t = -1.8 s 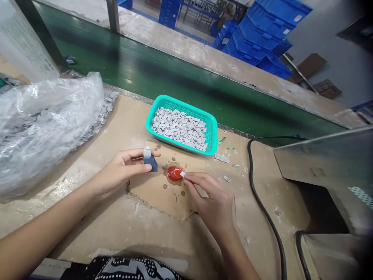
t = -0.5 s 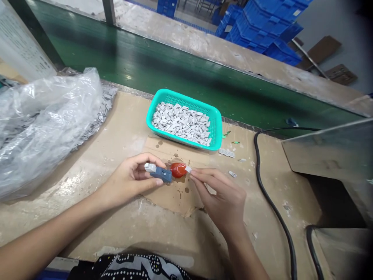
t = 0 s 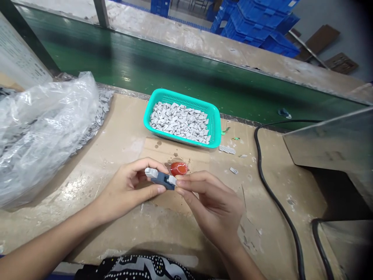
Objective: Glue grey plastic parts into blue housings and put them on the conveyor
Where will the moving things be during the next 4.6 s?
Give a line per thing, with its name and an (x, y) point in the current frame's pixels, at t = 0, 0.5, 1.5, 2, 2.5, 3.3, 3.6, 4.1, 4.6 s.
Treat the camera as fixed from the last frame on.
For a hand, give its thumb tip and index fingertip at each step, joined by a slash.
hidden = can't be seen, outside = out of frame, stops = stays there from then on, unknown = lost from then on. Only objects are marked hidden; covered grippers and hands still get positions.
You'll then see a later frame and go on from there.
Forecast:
blue housing with grey tip: (159, 178) (155, 175) (163, 65) hidden hidden (110, 68) stops
blue housing with grey tip: (284, 114) (284, 114) (284, 114) (284, 114) outside (157, 150) (164, 162) (159, 170) (152, 156)
small grey plastic part: (172, 180) (164, 181) hidden hidden hidden hidden hidden hidden hidden
small grey plastic part: hidden hidden hidden (252, 155) (270, 162) (202, 172) (199, 170) (179, 180) (189, 168)
left hand: (166, 187)/(168, 175) (165, 188)/(166, 175) (161, 81)/(159, 67) (229, 90)/(230, 84) (261, 108)/(257, 105) (165, 154)/(166, 140) (173, 164)/(175, 157) (181, 182)/(169, 178) (164, 161)/(160, 152)
right hand: (179, 188)/(177, 186) (172, 193)/(163, 187) (189, 129)/(189, 123) (251, 158)/(245, 151) (269, 164)/(266, 158) (208, 171)/(203, 168) (208, 173)/(204, 173) (190, 189)/(181, 185) (198, 176)/(191, 174)

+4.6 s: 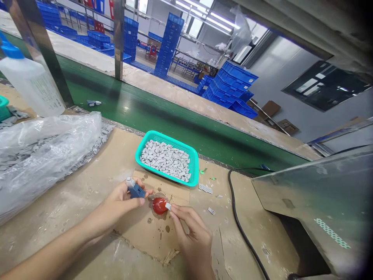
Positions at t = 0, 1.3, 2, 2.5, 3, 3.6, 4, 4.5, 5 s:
blue housing with grey tip: (136, 190) (151, 205) (149, 208) (147, 178) (146, 158) (139, 136) (128, 125) (116, 112) (116, 112)
blue housing with grey tip: (265, 167) (265, 167) (265, 167) (265, 167) (265, 167) (265, 167) (265, 167) (284, 162) (169, 174)
small grey plastic part: (168, 205) (171, 204) (155, 210) hidden hidden hidden hidden hidden hidden
small grey plastic part: hidden hidden hidden hidden hidden hidden (207, 186) (240, 196) (203, 200)
left hand: (146, 196)/(144, 187) (153, 212)/(157, 203) (156, 219)/(158, 210) unknown
right hand: (175, 214)/(169, 212) (177, 213)/(170, 208) (164, 219)/(154, 214) unknown

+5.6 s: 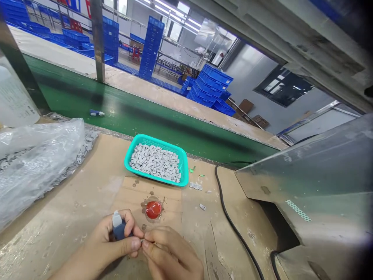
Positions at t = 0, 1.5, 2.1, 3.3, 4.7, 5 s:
blue housing with grey tip: (118, 226) (143, 219) (143, 223) (116, 129) (102, 116) (102, 116)
small grey plastic part: (142, 242) (163, 206) (138, 221) hidden hidden hidden
left hand: (143, 234)/(129, 234) (136, 224)/(135, 210) (138, 228)/(135, 218) (142, 135)/(148, 135) (236, 162)/(235, 158) (235, 152)/(233, 149)
right hand: (155, 243)/(142, 246) (168, 213)/(163, 209) (146, 231)/(137, 225) (167, 167)/(166, 162) (242, 198)/(239, 191) (240, 199)/(237, 192)

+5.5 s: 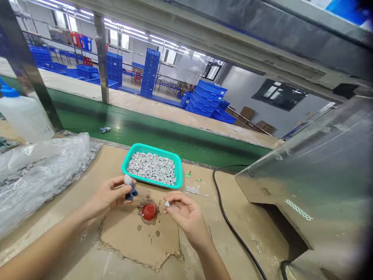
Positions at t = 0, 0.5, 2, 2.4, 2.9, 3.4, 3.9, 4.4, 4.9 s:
blue housing with grey tip: (130, 188) (127, 188) (124, 194) (126, 198) (123, 196) (112, 180) (111, 163) (131, 133) (127, 131)
small grey plastic part: (167, 204) (155, 206) (152, 201) (144, 206) (137, 207) hidden hidden hidden hidden
left hand: (134, 184)/(137, 181) (132, 189)/(136, 184) (133, 199)/(137, 190) (137, 212)/(140, 204) (136, 208)/(138, 202) (115, 175)/(125, 172) (118, 163)/(118, 153) (137, 137)/(135, 135) (132, 133)/(128, 127)
right hand: (167, 205)/(168, 201) (158, 209)/(155, 208) (160, 209)/(154, 207) (149, 212)/(145, 206) (142, 215)/(135, 211) (153, 198)/(145, 189) (158, 166)/(159, 167) (187, 182)/(183, 183) (186, 187)/(180, 179)

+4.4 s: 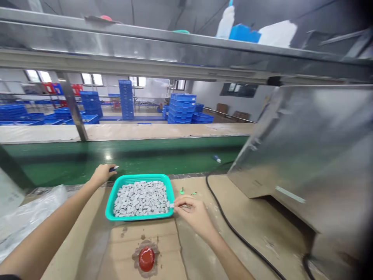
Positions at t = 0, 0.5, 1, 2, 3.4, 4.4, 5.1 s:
blue housing with grey tip: (113, 168) (108, 167) (106, 173) hidden (39, 184) (39, 184) hidden
blue housing with grey tip: (217, 159) (217, 159) (217, 159) hidden (107, 253) (102, 247) (111, 252)
small grey plastic part: (171, 205) (173, 206) (176, 209) hidden (147, 251) (142, 254) (142, 245)
left hand: (119, 170)/(117, 168) (112, 168)/(108, 163) (110, 173)/(102, 165) (210, 172)/(209, 168) (104, 255)/(112, 235) (98, 244)/(105, 233) (102, 250)/(113, 234)
right hand: (177, 207)/(173, 209) (178, 212)/(169, 206) (179, 213)/(171, 207) (190, 231)/(180, 219) (153, 253)/(149, 257) (148, 260)/(143, 267) (149, 254)/(140, 257)

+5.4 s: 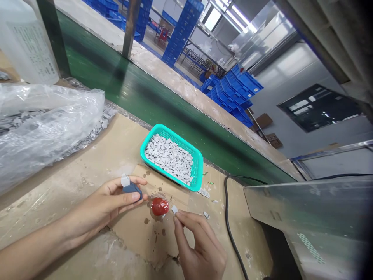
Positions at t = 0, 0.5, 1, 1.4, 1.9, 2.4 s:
blue housing with grey tip: (132, 189) (146, 222) (145, 220) (140, 201) (129, 181) (139, 137)
small grey plastic part: (174, 209) (167, 225) (154, 226) (145, 204) hidden hidden
left hand: (142, 193)/(146, 182) (151, 232)/(152, 217) (151, 234)/(151, 219) (146, 202)/(151, 186) (131, 175)/(137, 162) (146, 131)/(146, 123)
right hand: (178, 218)/(174, 216) (172, 234)/(171, 226) (158, 235)/(156, 228) (139, 242)/(143, 216) (196, 173)/(190, 168) (183, 171)/(180, 165)

